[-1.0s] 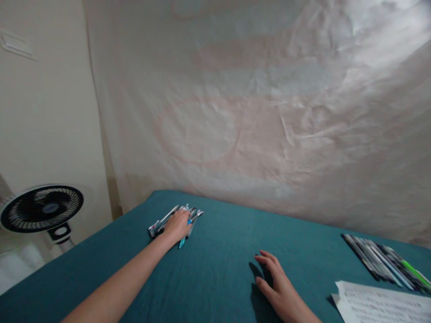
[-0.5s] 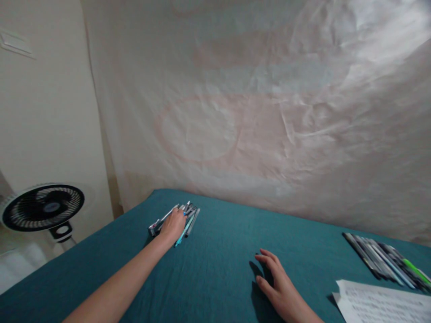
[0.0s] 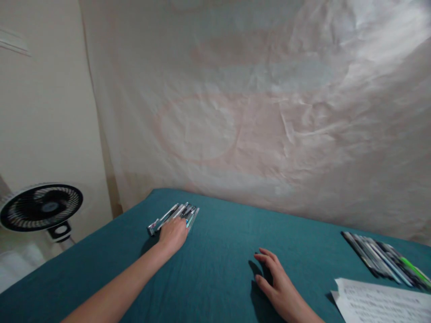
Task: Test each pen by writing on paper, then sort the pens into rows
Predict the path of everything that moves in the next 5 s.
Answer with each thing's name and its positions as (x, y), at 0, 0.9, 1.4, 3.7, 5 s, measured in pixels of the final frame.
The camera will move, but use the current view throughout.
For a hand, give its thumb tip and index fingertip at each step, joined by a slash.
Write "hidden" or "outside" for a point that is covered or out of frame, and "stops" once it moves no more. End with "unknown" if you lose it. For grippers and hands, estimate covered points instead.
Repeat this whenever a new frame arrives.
bunch of pens with a green one: (387, 260) (387, 260) (387, 260) hidden (228, 242)
light blue pen: (191, 219) (193, 217) (188, 224) (184, 229) (184, 229)
left hand: (188, 228)/(184, 229) (194, 228)/(189, 226) (190, 229)/(186, 221) (247, 264)/(248, 249) (235, 228)/(243, 239)

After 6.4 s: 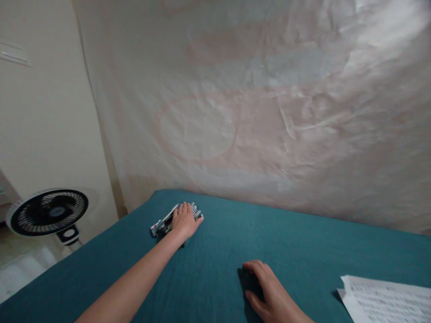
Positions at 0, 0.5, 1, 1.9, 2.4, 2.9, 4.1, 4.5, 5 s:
black and gold pen: hidden (193, 241) (193, 241) (198, 235) (216, 241) (210, 243) stops
black pen cap: hidden (206, 227) (206, 227) (207, 226) (226, 226) (217, 222) (221, 226) stops
left hand: (203, 218)/(192, 206) (245, 266)/(250, 260) (244, 266)/(250, 261) (204, 232)/(202, 232) (226, 234)/(225, 237) (219, 228)/(224, 231) stops
right hand: (256, 297)/(243, 270) (252, 294)/(240, 281) (251, 291)/(239, 280) (252, 293)/(240, 281) (235, 234)/(232, 238) (220, 215)/(219, 223) (224, 219)/(224, 228) stops

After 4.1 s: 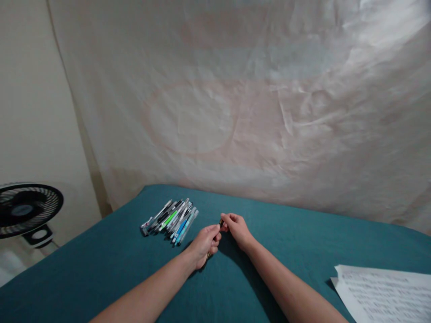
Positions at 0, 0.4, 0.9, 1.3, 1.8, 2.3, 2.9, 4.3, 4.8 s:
black pen cap: (222, 223) (222, 223) (223, 222) (223, 222) (224, 219) (222, 204) (219, 205) stops
right hand: (224, 215)/(223, 224) (225, 214)/(223, 223) (225, 214)/(223, 223) (225, 215)/(223, 223) (227, 212)/(224, 220) (220, 203)/(219, 204) (220, 203)/(221, 207) (222, 218)/(222, 228) (225, 219)/(226, 229)

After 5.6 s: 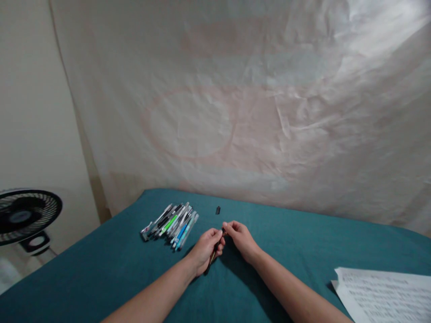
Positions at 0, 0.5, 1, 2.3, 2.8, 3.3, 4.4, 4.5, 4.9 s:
small gold pen tip: (224, 229) (223, 227) (224, 227) (219, 214) (216, 215) stops
right hand: (226, 224)/(224, 231) (226, 224)/(224, 231) (226, 223)/(224, 231) (222, 215)/(218, 214) (219, 216)/(217, 216) (217, 216)/(217, 216) (223, 216)/(217, 213) stops

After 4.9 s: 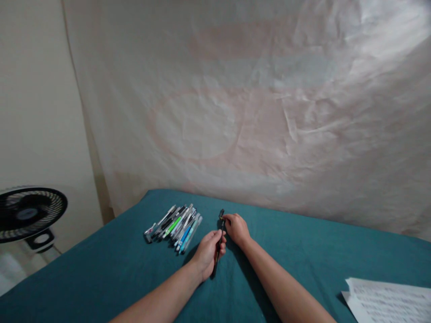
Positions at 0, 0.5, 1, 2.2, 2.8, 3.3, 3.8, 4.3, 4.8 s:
translucent gray pen: (192, 234) (192, 234) (192, 234) (192, 234) (192, 234) (192, 234) (193, 228) (194, 229) (222, 238)
black and gold pen: (218, 254) (218, 254) (218, 253) (218, 253) (216, 235) (225, 227) stops
left hand: (222, 232)/(224, 234) (222, 231)/(224, 233) (222, 231)/(224, 234) (224, 232)/(227, 237) (217, 223)/(218, 223) (216, 225)/(215, 221) (197, 224)/(195, 228) (200, 231)/(197, 230) (225, 237)/(219, 242)
right hand: (228, 220)/(222, 218) (225, 220)/(221, 218) (222, 222)/(222, 228) (225, 214)/(225, 216) (219, 237)/(220, 240) (225, 226)/(226, 230) (225, 223)/(226, 225) (231, 233)/(229, 234) (236, 222)/(230, 230)

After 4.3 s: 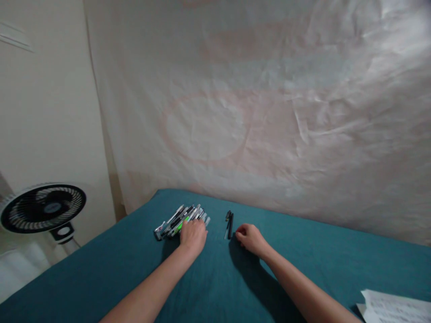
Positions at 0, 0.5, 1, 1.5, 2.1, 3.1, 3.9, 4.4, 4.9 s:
translucent gray pen: (203, 229) (231, 239) (234, 269) (230, 271) (229, 273) (229, 271) (229, 262) stops
small clear pen cap: hidden (239, 225) (237, 235) (238, 235) (238, 238) (241, 212) stops
left hand: (208, 231)/(205, 230) (233, 238)/(227, 243) (241, 240)/(243, 245) (240, 240)/(242, 247) (241, 241)/(243, 248) (239, 242)/(241, 248) (230, 236)/(233, 239) stops
right hand: (238, 235)/(236, 235) (244, 224)/(238, 231) (240, 231)/(235, 240) (239, 231)/(239, 245) (240, 229)/(237, 241) (240, 209)/(241, 211) (236, 229)/(233, 231) unknown

